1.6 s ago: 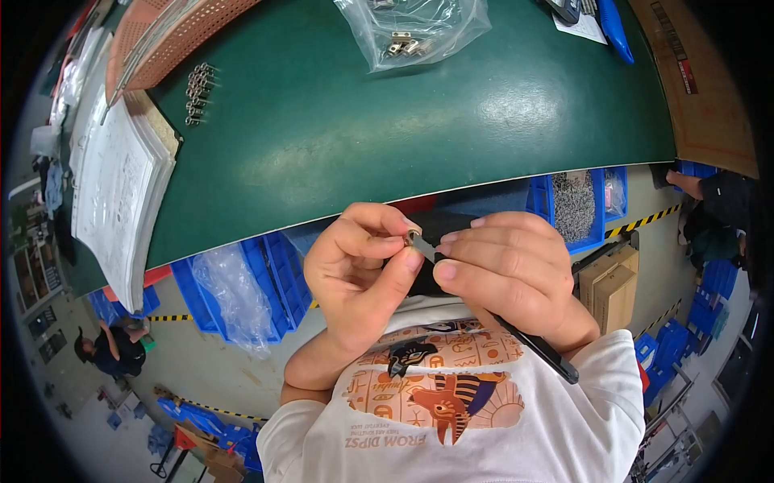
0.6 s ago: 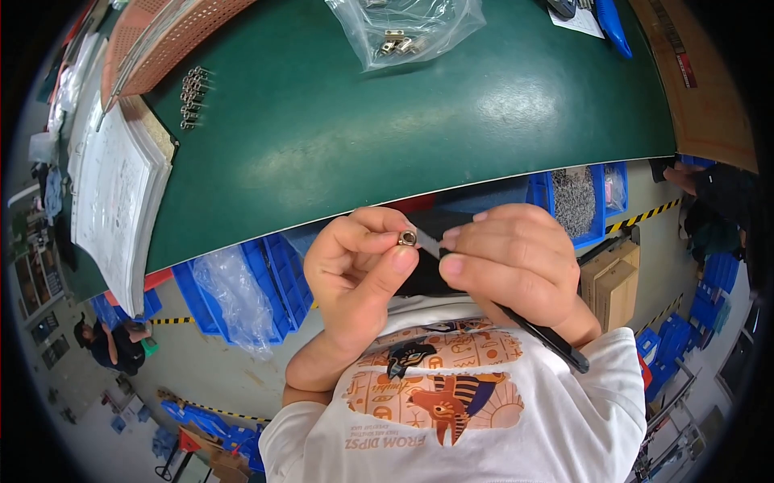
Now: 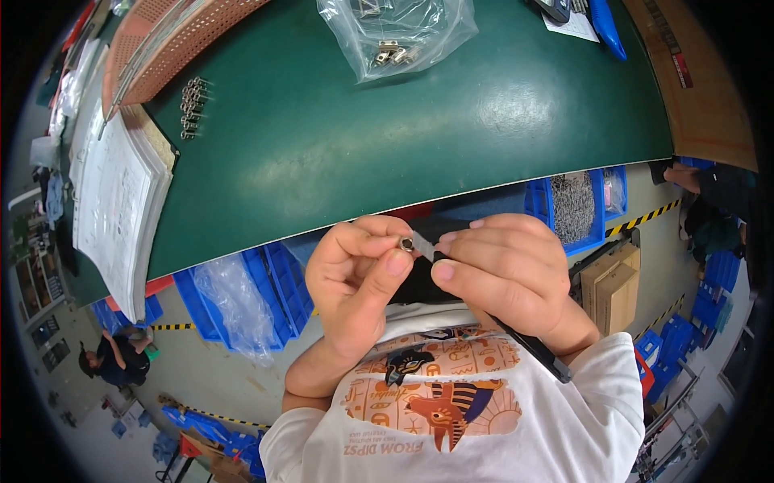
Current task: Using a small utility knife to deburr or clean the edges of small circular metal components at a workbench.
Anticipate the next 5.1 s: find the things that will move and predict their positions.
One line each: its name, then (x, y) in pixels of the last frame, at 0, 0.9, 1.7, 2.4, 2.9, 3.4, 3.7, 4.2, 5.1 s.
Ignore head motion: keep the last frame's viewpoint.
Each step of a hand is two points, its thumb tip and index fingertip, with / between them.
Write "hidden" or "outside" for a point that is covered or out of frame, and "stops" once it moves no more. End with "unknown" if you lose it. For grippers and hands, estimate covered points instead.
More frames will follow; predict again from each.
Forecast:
black utility knife: (498, 319) (497, 315) (521, 257) (464, 235) (469, 237) (470, 215) (528, 208) (499, 211) (533, 248)
small metal sleeve: (406, 244) (407, 248) hidden hidden hidden (382, 182) (416, 202) (429, 265) (314, 241)
left hand: (400, 259)/(386, 249) (402, 263)/(391, 253) (459, 214)/(462, 209) (289, 186)/(230, 131) (399, 188)/(397, 139) (377, 192)/(388, 172) (401, 208)/(410, 186) (418, 270)/(419, 233) (307, 250)/(316, 228)
right hand: (451, 284)/(447, 264) (448, 282)/(444, 270) (491, 224)/(483, 216) (440, 179)/(457, 175) (442, 188)/(457, 182) (433, 189)/(433, 144) (522, 200)/(461, 104) (459, 182)/(429, 153) (509, 197)/(534, 170)

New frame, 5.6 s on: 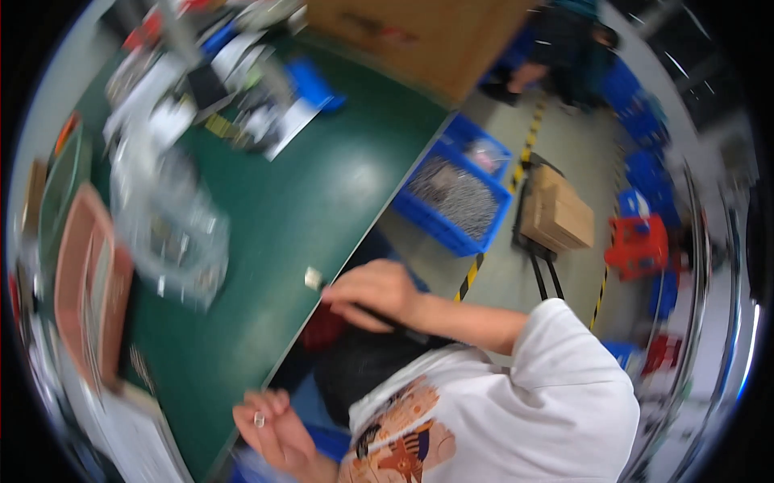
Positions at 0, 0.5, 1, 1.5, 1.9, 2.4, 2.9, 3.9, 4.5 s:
black utility knife: (373, 314) (358, 330) (328, 376) (335, 380) (341, 377) (344, 377) (351, 377) stops
small metal sleeve: (259, 419) (269, 372) (262, 376) (273, 379) (279, 381) (283, 381) stops
left hand: (261, 424)/(256, 416) (269, 387)/(264, 366) (259, 392)/(255, 369) (266, 394)/(269, 373) (270, 390)/(279, 371) stops
right hand: (341, 304)/(336, 297) (331, 336)/(316, 319) (305, 387)/(292, 375) (310, 394)/(297, 381) (316, 391)/(304, 379) (320, 393)/(307, 380) (324, 392)/(315, 377) (325, 393)/(312, 383) (324, 395)/(309, 382)

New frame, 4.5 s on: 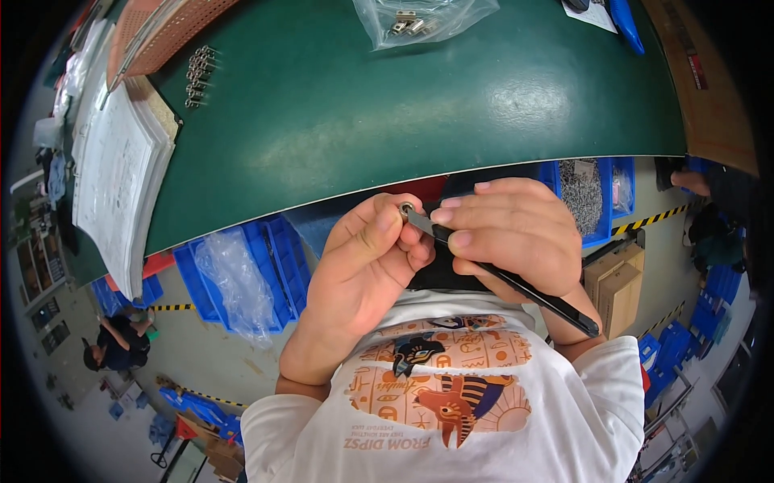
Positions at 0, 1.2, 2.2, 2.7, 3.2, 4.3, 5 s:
black utility knife: (503, 273) (505, 278) (502, 287) (495, 267) (574, 206) (493, 222) (499, 236)
small metal sleeve: (406, 210) (412, 213) (410, 227) (376, 216) (207, 128) (205, 118) (205, 118)
small metal sleeve: hidden hidden hidden hidden hidden (409, 177) (420, 207)
left hand: (379, 210)/(411, 199) (390, 231)/(402, 205) (414, 246)/(391, 240) (387, 227)/(369, 227) (216, 142)/(204, 128) (401, 190)/(396, 167) (420, 220)/(401, 207)
right hand: (443, 260)/(453, 234) (450, 259)/(459, 240) (450, 265)/(459, 248) (441, 236)/(434, 221) (534, 151)/(535, 136) (425, 194)/(435, 169) (438, 207)/(436, 186)

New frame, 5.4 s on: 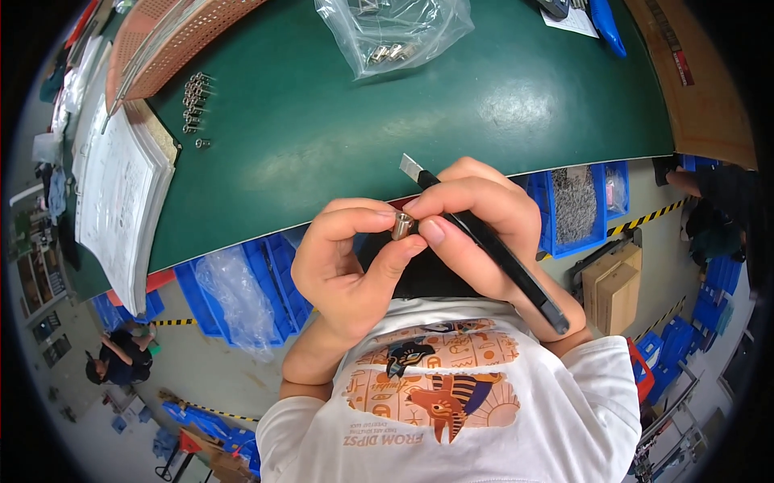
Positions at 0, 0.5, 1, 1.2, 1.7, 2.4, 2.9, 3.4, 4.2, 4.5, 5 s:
black utility knife: (487, 240) (502, 242) (503, 239) (533, 276) (509, 285) (503, 284) (509, 292) (527, 285) (510, 262) (513, 280) (514, 285)
small metal sleeve: (403, 226) (426, 224) (420, 221) (412, 221) (415, 230) (418, 235) (416, 230) (412, 226) (433, 253) (415, 236) (420, 237)
left hand: (415, 244)/(384, 219) (403, 245)/(408, 210) (404, 229)/(415, 209) (395, 232)/(404, 210) (390, 240)/(402, 223) (396, 245)/(400, 231) (402, 242)/(402, 229) (401, 241)/(394, 226) (416, 262)/(410, 249) (403, 248)/(401, 237) (412, 247)/(411, 232)
right hand: (419, 226)/(418, 210) (425, 239)/(434, 213) (448, 217)/(439, 193) (471, 267)/(461, 237) (452, 282)/(449, 253) (441, 249)/(446, 221) (453, 292)/(450, 255) (466, 279)/(468, 246) (447, 244)/(448, 219) (454, 287)/(468, 247) (452, 295)/(475, 264)

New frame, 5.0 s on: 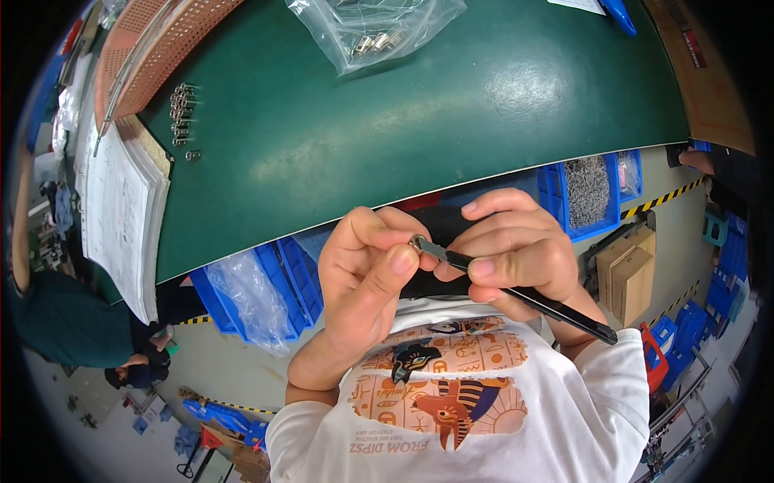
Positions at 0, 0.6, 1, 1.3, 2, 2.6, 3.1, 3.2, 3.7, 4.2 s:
black utility knife: (518, 291) (512, 301) (506, 299) (507, 308) (501, 276) (503, 268) (498, 280) (497, 279) (494, 275) (497, 253)
small metal sleeve: (416, 243) (406, 241) (406, 240) (410, 245) (426, 254) (426, 246) (418, 245) (419, 244) (427, 257) (324, 216)
left hand: (408, 254)/(407, 237) (398, 257)/(386, 244) (412, 261)/(387, 248) (415, 259)/(388, 257) (425, 257)/(404, 237) (422, 257)/(425, 228) (399, 253)/(411, 226) (402, 253)/(410, 230) (426, 257)/(410, 248) (354, 203)/(344, 191)
right hand: (452, 301)/(475, 270) (448, 283)/(471, 267) (449, 296)/(479, 274) (446, 296)/(477, 282) (441, 254)/(449, 239) (438, 246)/(447, 231) (433, 252)/(443, 236) (432, 251)/(443, 234) (434, 249)/(441, 234) (448, 214)/(449, 206)

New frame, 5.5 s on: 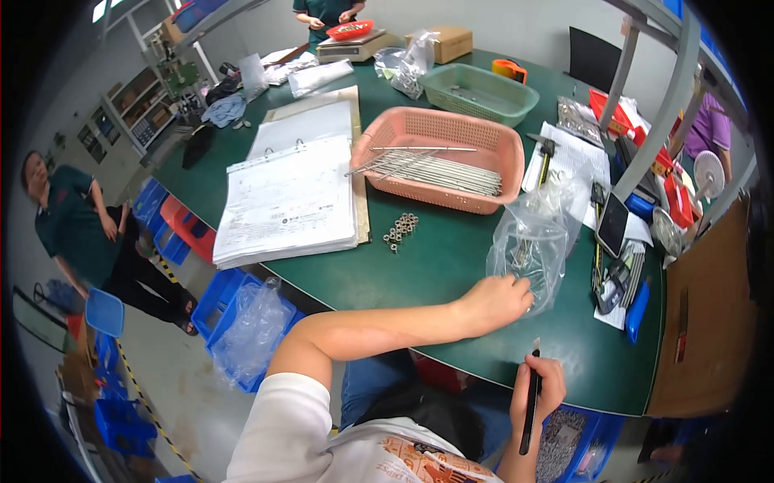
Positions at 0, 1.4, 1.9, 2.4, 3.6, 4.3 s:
black utility knife: (532, 398) (519, 385) (511, 403) (505, 403) (504, 407) (503, 398)
handful of metal sleeves: hidden (477, 365) hidden hidden hidden (459, 354)
small metal sleeve: hidden (497, 353) (486, 374) (485, 372) (479, 379) (482, 369)
left hand: (511, 305)/(514, 300) (488, 352)/(496, 364) (478, 367)/(488, 372) (474, 363)/(491, 367) (472, 366)/(493, 373) (471, 364)/(479, 360)
right hand: (527, 364)/(531, 361) (497, 358)/(504, 345) (486, 378)/(497, 365) (489, 378)/(504, 367) (482, 382)/(498, 376) (482, 374)/(499, 365)

